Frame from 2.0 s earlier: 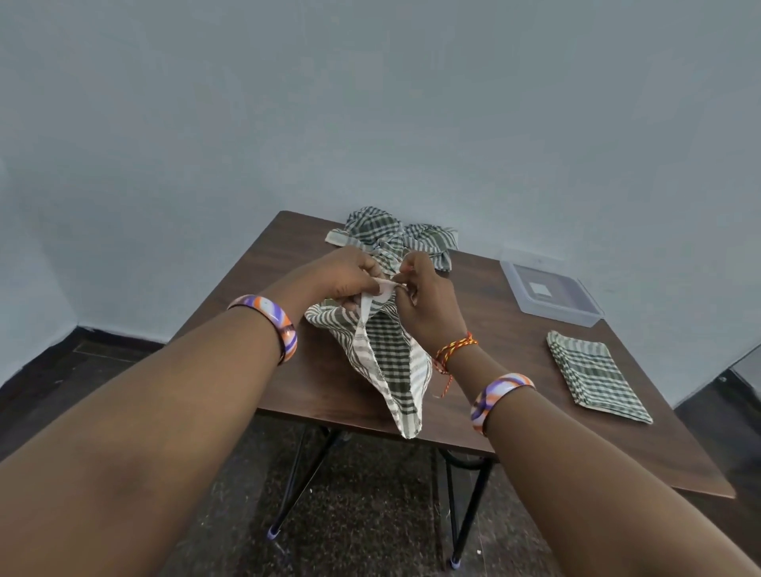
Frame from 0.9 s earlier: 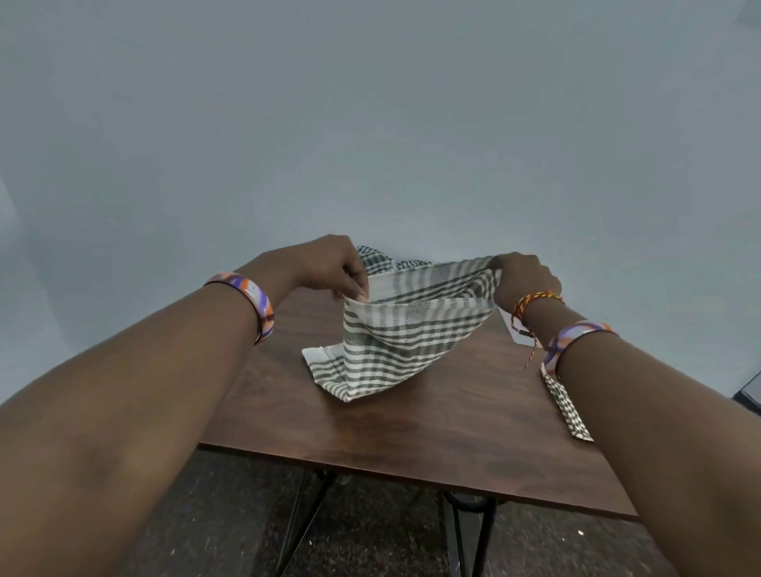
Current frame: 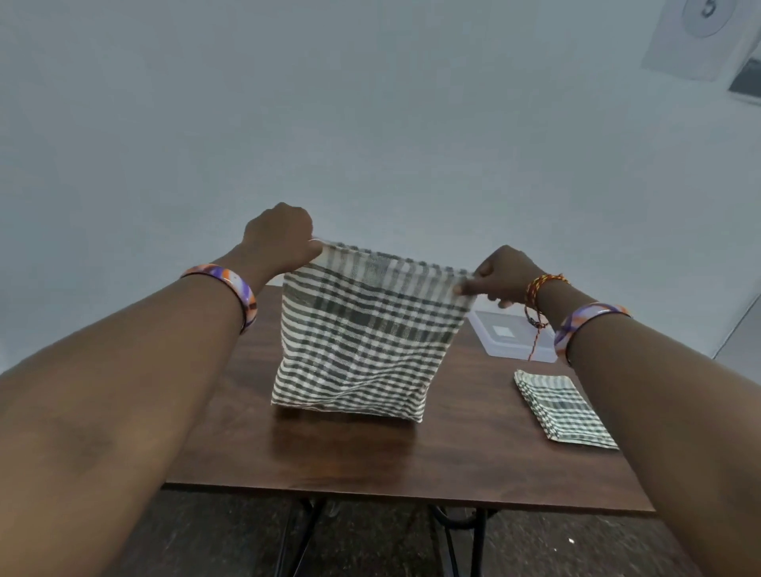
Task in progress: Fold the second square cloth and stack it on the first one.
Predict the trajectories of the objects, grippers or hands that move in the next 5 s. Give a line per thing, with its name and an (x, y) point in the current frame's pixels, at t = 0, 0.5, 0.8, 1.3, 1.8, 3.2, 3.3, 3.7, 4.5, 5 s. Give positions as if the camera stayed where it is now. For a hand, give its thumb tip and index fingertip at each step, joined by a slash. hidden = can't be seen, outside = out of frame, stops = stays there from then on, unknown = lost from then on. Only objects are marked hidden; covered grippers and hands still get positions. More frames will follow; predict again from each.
green and white checked cloth: (366, 333) (376, 314) (374, 305) (387, 322) (403, 268) (395, 378) (395, 378) (395, 378) (392, 384) (353, 392)
left hand: (309, 240)/(294, 248) (302, 206)/(284, 216) (303, 188)/(290, 203) (341, 217)/(336, 214) (356, 231)/(362, 217) (344, 332)/(325, 337) (359, 333)/(347, 337) (369, 352)/(367, 352) (355, 362)/(353, 369) (332, 381)/(324, 386)
right hand: (454, 289)/(485, 300) (487, 238)/(490, 238) (476, 223)/(484, 231) (463, 234)/(462, 238) (491, 243)/(501, 247) (430, 339)/(432, 334) (409, 338)/(409, 333) (397, 360)/(400, 345) (413, 368)/(416, 367) (376, 363)/(383, 357)

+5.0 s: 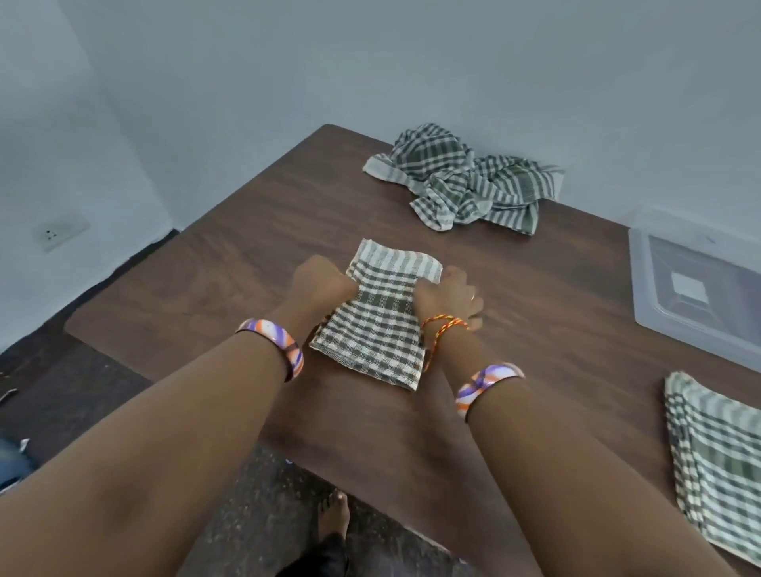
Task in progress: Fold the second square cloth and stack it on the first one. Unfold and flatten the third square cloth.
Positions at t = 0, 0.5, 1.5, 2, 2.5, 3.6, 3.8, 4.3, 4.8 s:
green and white checked cloth: (378, 315) (427, 309) (720, 490) (724, 425) stops
green and white checked cloth: (458, 196) (458, 196) (458, 196) (458, 196) (458, 196) (469, 176) (486, 147) (528, 85) (532, 155)
left hand: (355, 291)/(342, 294) (442, 266)/(432, 262) (748, 447)/(760, 400) (713, 425)/(698, 373) (659, 361)/(650, 355) (454, 161)/(452, 162) (489, 78)/(470, 75) outside (376, 43)/(391, 44)
right hand: (427, 285)/(447, 276) (473, 280)/(483, 257) (750, 448)/(754, 403) (735, 428)/(744, 388) (698, 387)/(717, 382) (453, 180)/(452, 185) (524, 122)/(517, 126) (673, 79)/(673, 77) (742, 113)/(745, 91)

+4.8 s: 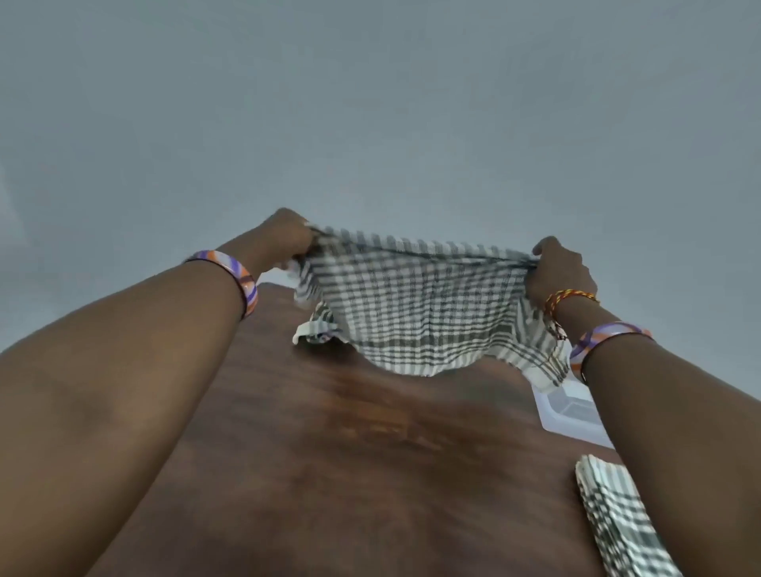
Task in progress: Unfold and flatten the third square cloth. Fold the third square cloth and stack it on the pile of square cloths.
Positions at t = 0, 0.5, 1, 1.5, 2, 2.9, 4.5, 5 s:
green and white checked cloth: (422, 303) (401, 492) (395, 527) (376, 542) (376, 541) (355, 497) stops
left hand: (297, 242)/(307, 244) outside/(210, 542) (289, 463)/(292, 431) (290, 381)/(286, 396) (300, 399)/(284, 404) (311, 394)/(296, 366) (159, 540)/(128, 492) outside/(57, 560)
right hand: (538, 273)/(537, 260) outside (486, 530)/(501, 543) (425, 426)/(449, 411) (421, 422)/(444, 408) (360, 402)/(376, 384) outside unknown

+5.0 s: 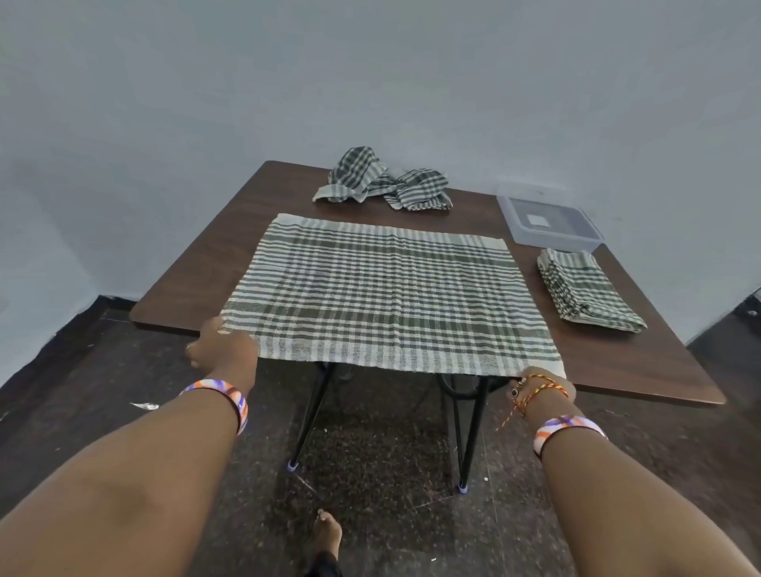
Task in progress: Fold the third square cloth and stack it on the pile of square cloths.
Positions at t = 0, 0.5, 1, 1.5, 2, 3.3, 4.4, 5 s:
green and white checked cloth: (392, 292) (394, 285) (394, 292) (403, 286) (405, 290) (374, 212) (417, 72) (403, 275)
left hand: (227, 338)/(219, 323) (316, 252)/(320, 240) (381, 206)/(397, 198) (387, 206)/(385, 206) (408, 191)/(411, 195) (304, 24)/(290, 32) outside (326, 318)/(337, 312)

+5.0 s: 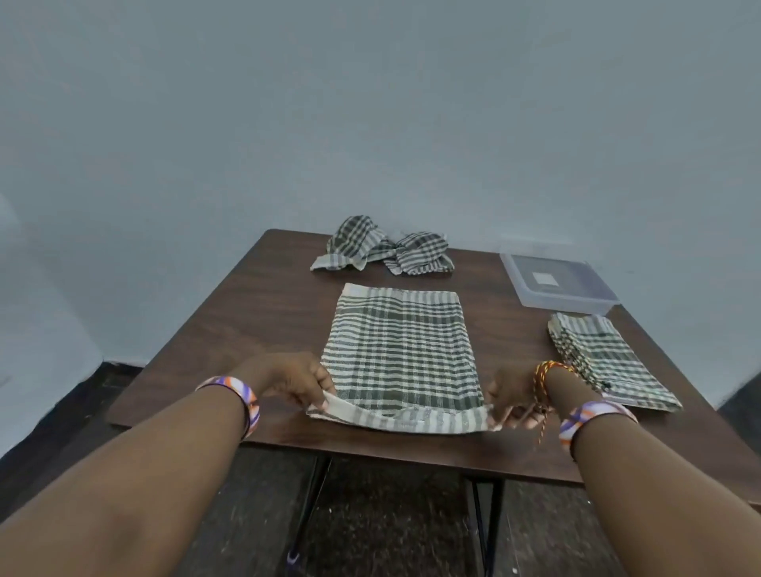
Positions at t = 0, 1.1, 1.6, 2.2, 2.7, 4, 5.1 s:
green and white checked cloth: (401, 357) (400, 323) (388, 313) (356, 321) (359, 314) (358, 315) (608, 362)
left hand: (317, 410)/(329, 405) (388, 304)/(384, 287) (373, 265)/(375, 280) (342, 294)/(343, 284) (329, 296)/(327, 277) (348, 295)/(331, 298) (595, 323)/(583, 305)
right hand: (496, 426)/(501, 416) (421, 309)/(432, 295) (421, 284)/(423, 282) (364, 285)/(372, 275) (387, 328)/(383, 297) (368, 304)/(378, 292) (629, 343)/(610, 322)

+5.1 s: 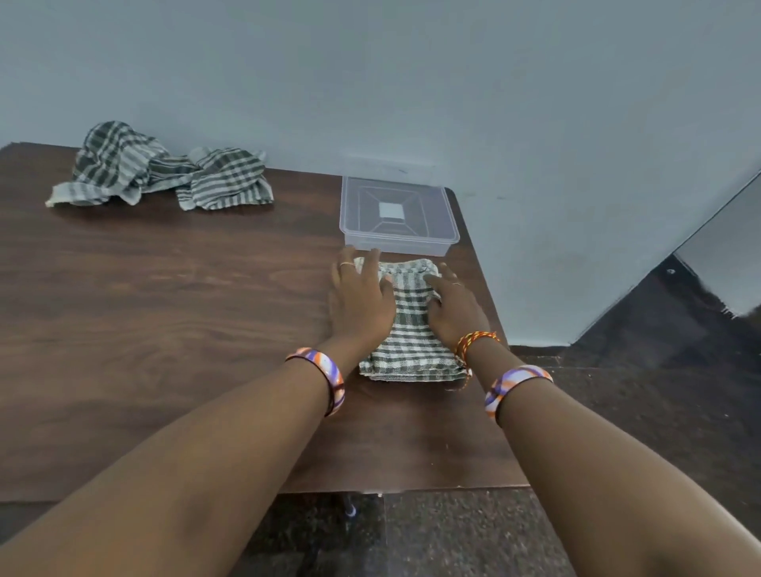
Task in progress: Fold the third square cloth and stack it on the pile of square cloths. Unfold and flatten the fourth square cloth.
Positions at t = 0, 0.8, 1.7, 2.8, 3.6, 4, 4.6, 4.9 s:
green and white checked cloth: (117, 163) (117, 163) (117, 163) (28, 35) (25, 40) (45, 224) (78, 320) (136, 322)
left hand: (386, 278)/(382, 253) (390, 308)/(383, 275) (121, 207)/(134, 201) outside outside outside outside (51, 272)/(54, 252)
right hand: (432, 299)/(422, 271) (400, 305)/(399, 280) (148, 231)/(154, 222) outside outside (189, 213)/(201, 226) (211, 317)/(210, 331) (257, 276)/(264, 264)

